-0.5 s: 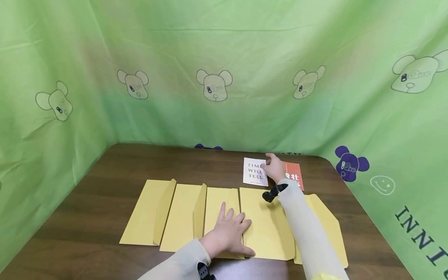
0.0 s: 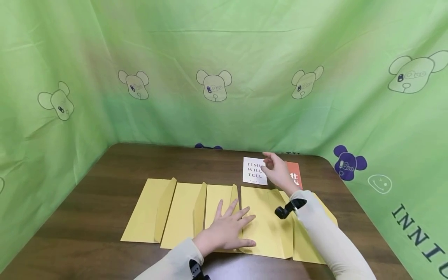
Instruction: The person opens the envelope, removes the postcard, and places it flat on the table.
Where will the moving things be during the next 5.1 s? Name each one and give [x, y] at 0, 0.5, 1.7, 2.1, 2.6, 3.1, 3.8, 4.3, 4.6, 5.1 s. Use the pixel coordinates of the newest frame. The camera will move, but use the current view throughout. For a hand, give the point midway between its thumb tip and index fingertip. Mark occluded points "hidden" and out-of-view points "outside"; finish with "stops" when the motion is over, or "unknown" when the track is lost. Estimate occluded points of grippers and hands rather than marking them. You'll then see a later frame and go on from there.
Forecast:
left hand: [267, 230] [233, 232] [227, 243] stops
right hand: [274, 160] [268, 182] [238, 222] [243, 222] [252, 219] [256, 222] [256, 227] [251, 224] stops

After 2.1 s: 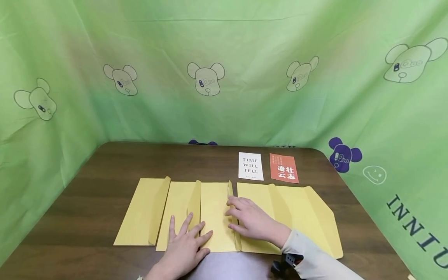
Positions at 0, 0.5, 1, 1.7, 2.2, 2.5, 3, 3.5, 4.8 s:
right hand: [240, 220] [250, 216] [253, 219] [253, 224] [248, 222] [248, 222] [249, 223] [251, 224] [246, 203]

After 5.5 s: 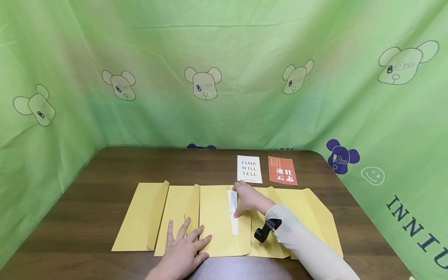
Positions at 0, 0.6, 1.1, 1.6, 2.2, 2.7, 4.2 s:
teal and white postcard: [233, 212] [233, 212] [233, 211] [233, 211] [236, 209] [241, 210] [236, 188]
right hand: [246, 204] [246, 202] [247, 200] [248, 201] [251, 198] [259, 198] [258, 176]

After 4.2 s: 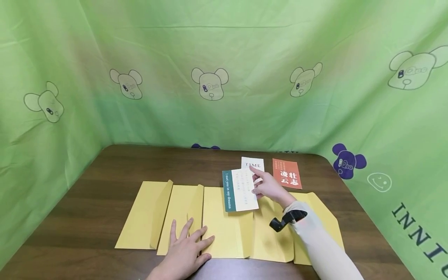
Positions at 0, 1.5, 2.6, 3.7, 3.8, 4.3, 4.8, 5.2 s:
teal and white postcard: [240, 190] [217, 168] [221, 168] stops
right hand: [263, 179] [241, 162] [247, 161] [242, 170] [240, 173] [227, 193] [207, 218] [195, 235]

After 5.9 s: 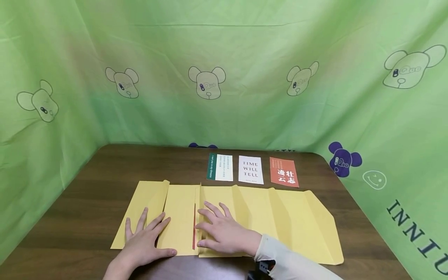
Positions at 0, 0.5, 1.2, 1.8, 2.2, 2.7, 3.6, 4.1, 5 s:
right hand: [208, 236] [216, 235] [212, 232] [211, 234] [212, 235] [213, 235] [211, 234] [214, 234] [211, 224]

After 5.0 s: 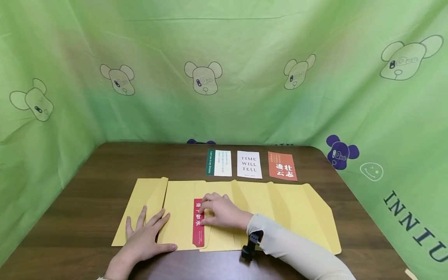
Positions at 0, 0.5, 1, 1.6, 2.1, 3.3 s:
right hand: [211, 219] [213, 210] [212, 210] [211, 206] [210, 205] [220, 202]

